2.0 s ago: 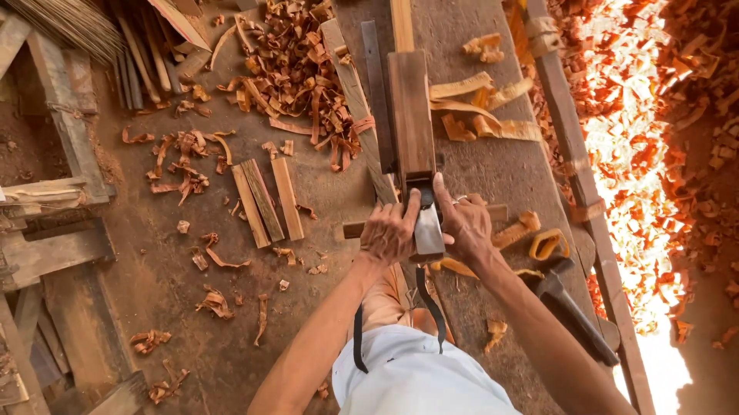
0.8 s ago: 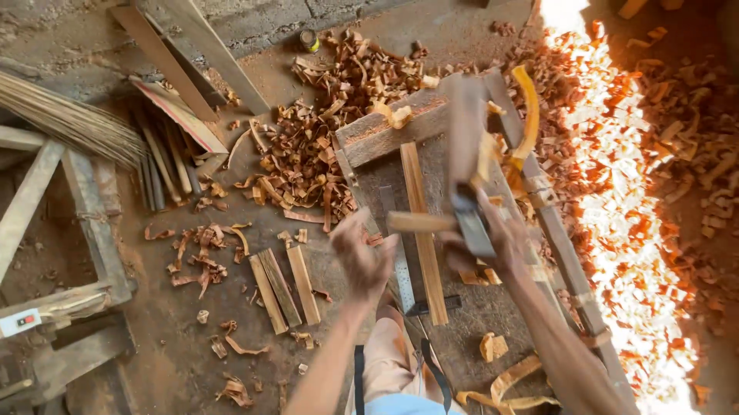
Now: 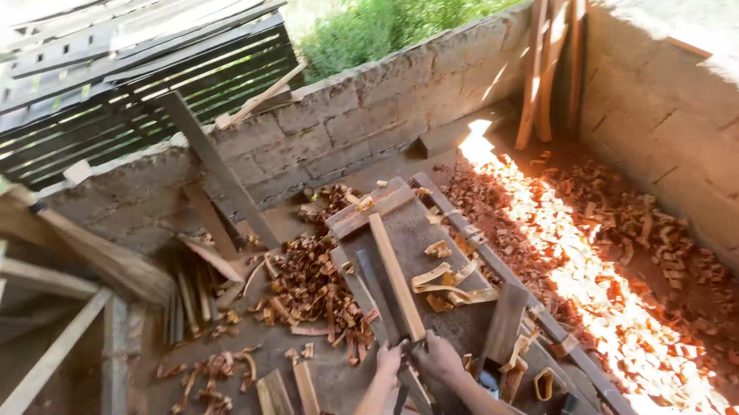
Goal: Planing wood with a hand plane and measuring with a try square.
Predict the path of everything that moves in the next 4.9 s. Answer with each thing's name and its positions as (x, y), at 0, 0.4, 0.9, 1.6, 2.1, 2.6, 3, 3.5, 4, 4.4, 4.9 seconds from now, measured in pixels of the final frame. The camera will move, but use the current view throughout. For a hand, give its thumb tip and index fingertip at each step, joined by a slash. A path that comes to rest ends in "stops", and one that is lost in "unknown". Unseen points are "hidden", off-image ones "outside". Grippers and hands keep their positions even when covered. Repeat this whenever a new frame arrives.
metal try square: (379, 300) (389, 290) (337, 239) (392, 210) (321, 191) (316, 182) (317, 178) (421, 245) (442, 251) (440, 252) (425, 223)
planed yellowish wood strip: (396, 277) (407, 262) (410, 214) (350, 226) (350, 222) (362, 220) (367, 230) (364, 249) (365, 253) (363, 249) (364, 214)
left hand: (407, 336)/(405, 338) (404, 322)/(397, 315) (325, 276)/(318, 275) (340, 237)/(345, 233) (314, 180)/(317, 176) (308, 165)/(308, 162) (308, 199)/(304, 197) (366, 290)/(367, 284) (373, 292)/(380, 287) (370, 287)/(378, 284) (367, 248)/(371, 245)
right hand: (418, 344)/(428, 334) (414, 314)/(429, 312) (409, 313)/(424, 284) (398, 332)/(395, 286) (391, 323)/(397, 300) (394, 322)/(398, 294) (388, 294)/(385, 259) (371, 287)/(384, 270) (366, 292)/(378, 285) (365, 288)/(376, 282) (364, 256)/(377, 240)

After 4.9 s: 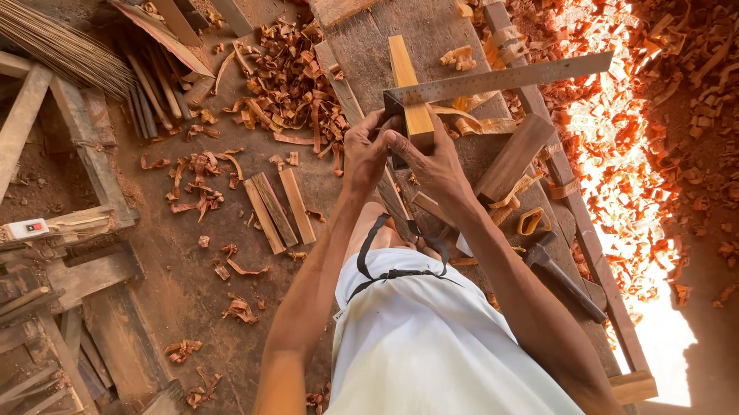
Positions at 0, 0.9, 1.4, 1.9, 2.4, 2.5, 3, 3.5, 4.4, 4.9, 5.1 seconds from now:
wooden hand plane: (508, 171) (508, 171) (507, 175) outside outside outside (373, 81) outside (505, 118) (494, 203) (491, 199)
metal try square: (485, 83) (391, 143) (405, 77) stops
planed yellowish wood strip: (410, 92) (402, 107) (395, 84) outside outside outside outside (381, 40) (410, 114) (428, 108) (428, 93)
left hand: (395, 120)/(401, 111) (394, 169)/(374, 164) (423, 165)/(395, 145) (373, 70)/(354, 21) outside (400, 6)/outside (419, 191)/(391, 152) (402, 93)/(379, 62) (433, 186)/(401, 161) (427, 138)/(426, 137) (427, 109)/(430, 120)
right hand: (391, 137)/(411, 106) (409, 195)/(434, 156) (474, 270)/(485, 218) (431, 107)/(428, 85) (379, 1)/outside (375, 5)/outside (417, 192)/(407, 150) (400, 100)/(395, 58) (479, 203)/(503, 168) (455, 246)/(480, 226) (455, 244)/(477, 224)

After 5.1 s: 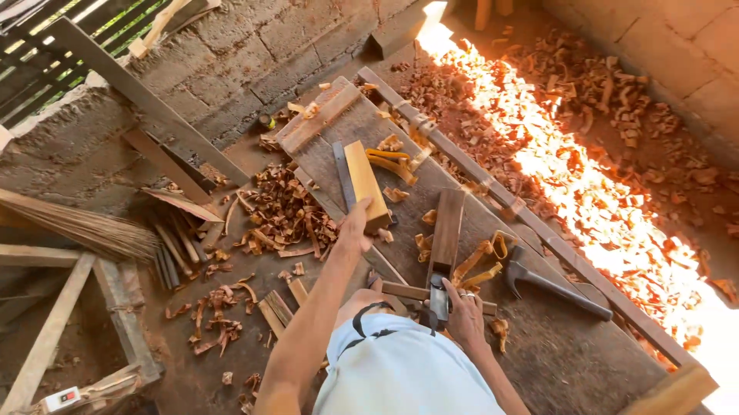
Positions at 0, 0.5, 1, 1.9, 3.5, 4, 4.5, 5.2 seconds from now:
wooden hand plane: (445, 254) (435, 245) stops
metal try square: (344, 179) (344, 179) (344, 179) (344, 179) (344, 179) (344, 179) (344, 179) (345, 217)
planed yellowish wood strip: (366, 184) (364, 165) (429, 191) (664, 396) hidden hidden hidden hidden
wide light-brown wood strip: (299, 293) (299, 293) (299, 293) (299, 293) (257, 300) (266, 296) (238, 269) (303, 262)
left hand: (372, 196)/(379, 203) (363, 167)/(375, 174) (443, 271)/(427, 255) (403, 328)/(395, 310) (297, 330)/(288, 342) (306, 325)/(298, 335) (263, 296)/(279, 273) (342, 307)/(311, 294)
right hand: (434, 304)/(448, 280) (435, 300)/(438, 271) (454, 267)/(462, 241) (623, 400)/outside unknown

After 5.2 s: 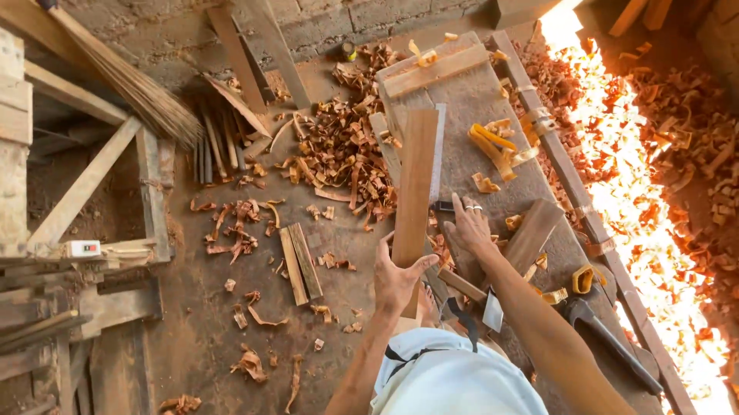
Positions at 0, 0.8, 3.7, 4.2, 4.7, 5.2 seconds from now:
metal try square: (438, 167) (635, 202) hidden (504, 171) (421, 121) (401, 121)
wide light-brown wood strip: (413, 196) (430, 107) (444, 104) (438, 101) (431, 98) (435, 104)
left hand: (438, 256)/(399, 231) (455, 190)/(453, 155) (452, 125)/(434, 117) (441, 122)/(427, 113) (452, 119)/(437, 113) (463, 132)/(434, 122)
right hand: (448, 224)/(458, 194) (595, 277)/(605, 281) unknown

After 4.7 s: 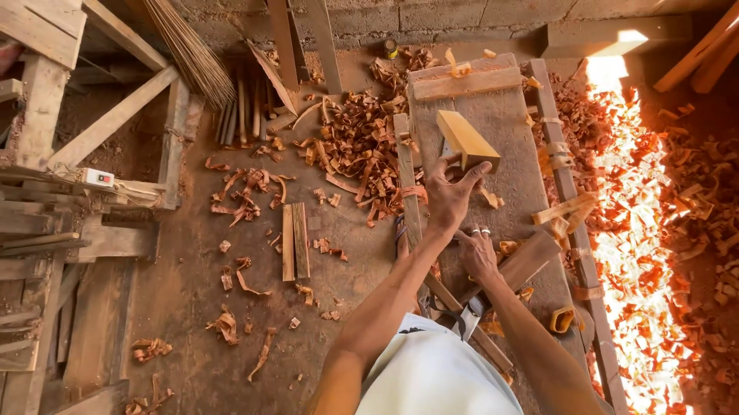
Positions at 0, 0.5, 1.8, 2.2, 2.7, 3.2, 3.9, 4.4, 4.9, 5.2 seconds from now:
wooden hand plane: (514, 271) (514, 271) (516, 170) (453, 62) (449, 104) (453, 139) (463, 63) (453, 185) (472, 56) (472, 79)
metal try square: (448, 156) (429, 151) stops
wide light-brown wood strip: (468, 141) (470, 147) (464, 52) stops
left hand: (484, 166)/(469, 155) (492, 181)/(463, 163) (426, 161)/(414, 144) (454, 117)/(445, 79) (463, 161)/(435, 111) (461, 205)/(435, 157) (474, 125)/(456, 81) (449, 240)/(446, 216) (485, 111)/(470, 71) (479, 146)/(462, 111)
right hand: (463, 242)/(452, 228) (484, 273)/(484, 261) (489, 236)/(511, 207) (450, 126)/(458, 87) (456, 167)/(469, 119) (462, 207)/(471, 153) (460, 131)/(475, 79) (456, 244)/(459, 217) (467, 108)/(477, 75) (463, 133)/(473, 109)

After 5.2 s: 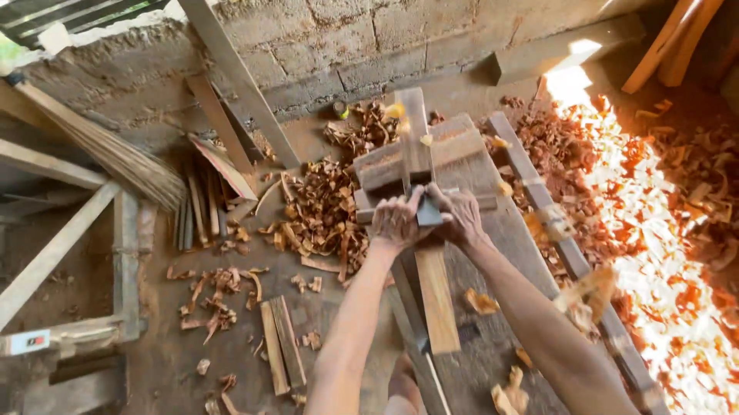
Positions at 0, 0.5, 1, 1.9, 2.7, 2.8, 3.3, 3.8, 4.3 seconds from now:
wooden hand plane: (417, 156) (429, 237) (405, 145) (404, 180) (395, 117) (399, 144) (400, 190) (392, 127) (401, 216)
left hand: (445, 221)/(418, 184) (442, 297)/(429, 263) (439, 178)/(411, 146) (427, 256)/(403, 219) (424, 173)/(397, 140) (426, 204)/(400, 171) (419, 259)/(400, 225) (419, 179)/(392, 147) (430, 282)/(402, 241)
right hand: (424, 211)/(427, 185) (448, 299)/(441, 263) (426, 190)/(418, 159) (422, 252)/(415, 231) (403, 172)/(407, 147) (406, 200)/(409, 176) (415, 257)/(411, 226) (404, 178)/(403, 151) (415, 275)/(414, 245)

